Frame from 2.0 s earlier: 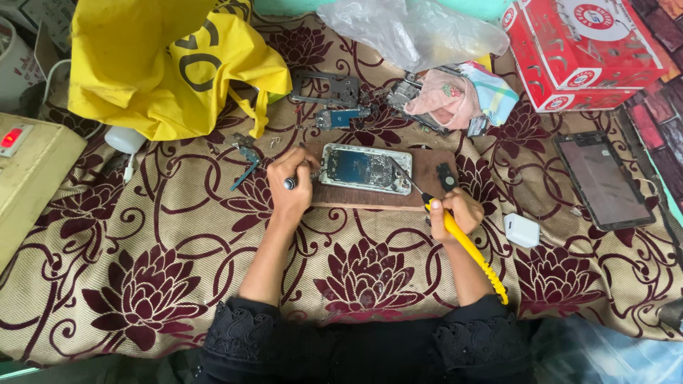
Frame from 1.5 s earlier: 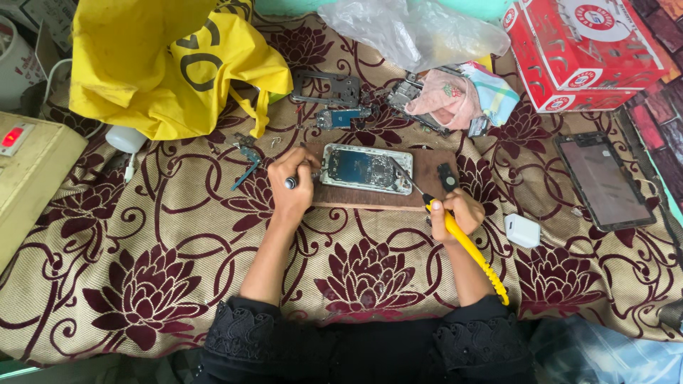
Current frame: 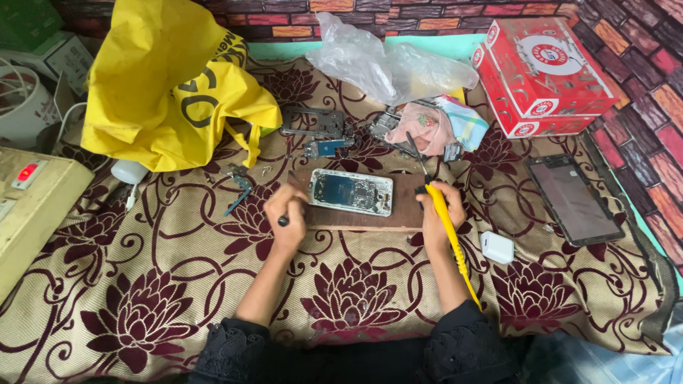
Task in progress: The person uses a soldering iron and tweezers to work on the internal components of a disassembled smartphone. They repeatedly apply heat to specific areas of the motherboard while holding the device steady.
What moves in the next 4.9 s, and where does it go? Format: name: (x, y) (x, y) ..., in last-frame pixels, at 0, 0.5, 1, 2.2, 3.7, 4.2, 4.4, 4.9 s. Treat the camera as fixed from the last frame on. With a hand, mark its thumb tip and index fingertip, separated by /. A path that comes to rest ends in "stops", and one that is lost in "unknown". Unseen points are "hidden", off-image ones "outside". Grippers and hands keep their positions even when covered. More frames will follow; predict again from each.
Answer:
yellow soldering iron: (440, 205) (431, 205) (412, 211) (420, 232) (426, 232) stops
thin black-handled metal tool: (285, 218) (286, 192) (281, 196) (309, 206) stops
left hand: (292, 198)/(304, 200) (288, 166)/(284, 157) (279, 174)/(283, 163) (317, 194)/(326, 208) (323, 195)/(326, 207) stops
right hand: (422, 194)/(434, 185) (411, 196)/(427, 186) (393, 202)/(400, 187) (402, 211)/(406, 210) (407, 211)/(415, 219) stops

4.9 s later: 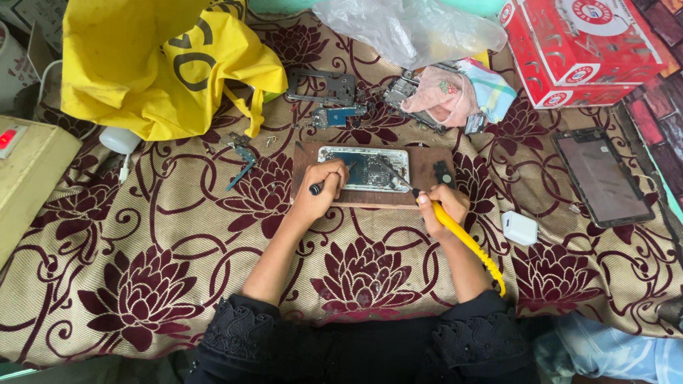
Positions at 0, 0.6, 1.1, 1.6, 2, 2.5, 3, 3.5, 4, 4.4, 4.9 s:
thin black-handled metal tool: (321, 185) (323, 186) (323, 188) (323, 191) (324, 192) (324, 192) (324, 192) (325, 193) (331, 202) (340, 214) (343, 222)
left hand: (333, 175)/(338, 187) (333, 175)/(338, 187) (333, 176)/(338, 189) (334, 180)/(339, 192) (333, 182)/(337, 193) (333, 183)/(339, 194) (335, 182)/(338, 194) (333, 184)/(339, 195) (340, 191)/(341, 200) (346, 200)/(349, 205) (350, 202)/(356, 201)

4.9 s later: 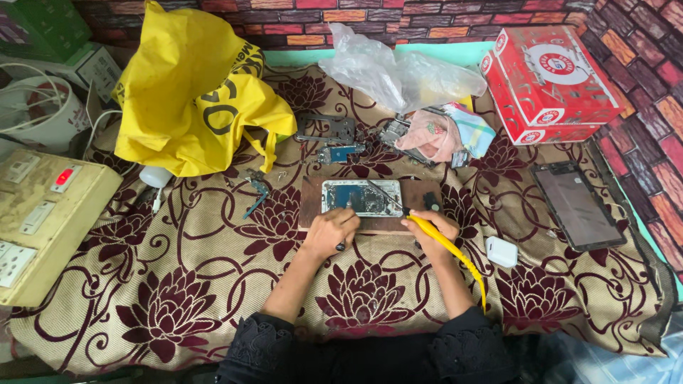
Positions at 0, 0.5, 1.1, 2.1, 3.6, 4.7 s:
yellow soldering iron: (430, 229) (435, 222) (421, 221) (417, 226) (435, 235) (436, 234)
thin black-handled metal tool: (341, 241) (317, 227) (324, 225) (321, 223) (327, 230) (326, 228)
left hand: (348, 223)/(353, 222) (312, 206)/(319, 208) (327, 205)/(328, 207) (322, 205)/(326, 205) (334, 217)/(337, 223) (334, 216)/(336, 223)
right hand: (406, 221)/(415, 215) (415, 210)/(426, 202) (399, 217)/(408, 198) (397, 220)/(403, 206) (421, 215)/(424, 220) (423, 215)/(428, 225)

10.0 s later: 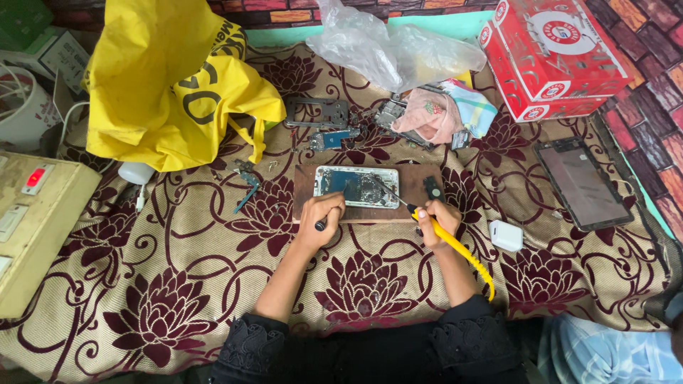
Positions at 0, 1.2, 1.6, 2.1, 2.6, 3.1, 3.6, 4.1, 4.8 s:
right hand: (423, 209)/(430, 219) (424, 208)/(430, 216) (435, 203)/(438, 214) (431, 205)/(437, 215) stops

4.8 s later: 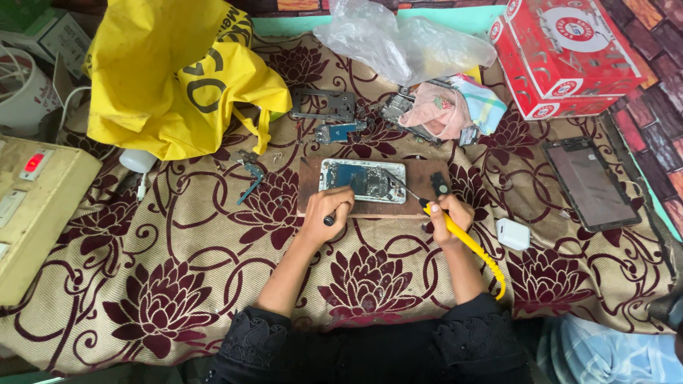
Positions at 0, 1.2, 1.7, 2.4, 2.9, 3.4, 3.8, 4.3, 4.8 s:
yellow soldering iron: (450, 225) (477, 210) (467, 217) (474, 215) (471, 216) stops
right hand: (436, 203)/(442, 213) (479, 191)/(476, 196) (461, 196)/(454, 207) (469, 196)/(463, 203) (466, 196)/(461, 207) (468, 197)/(462, 209) (465, 196)/(460, 208) (469, 197)/(465, 211) (463, 198)/(459, 210)

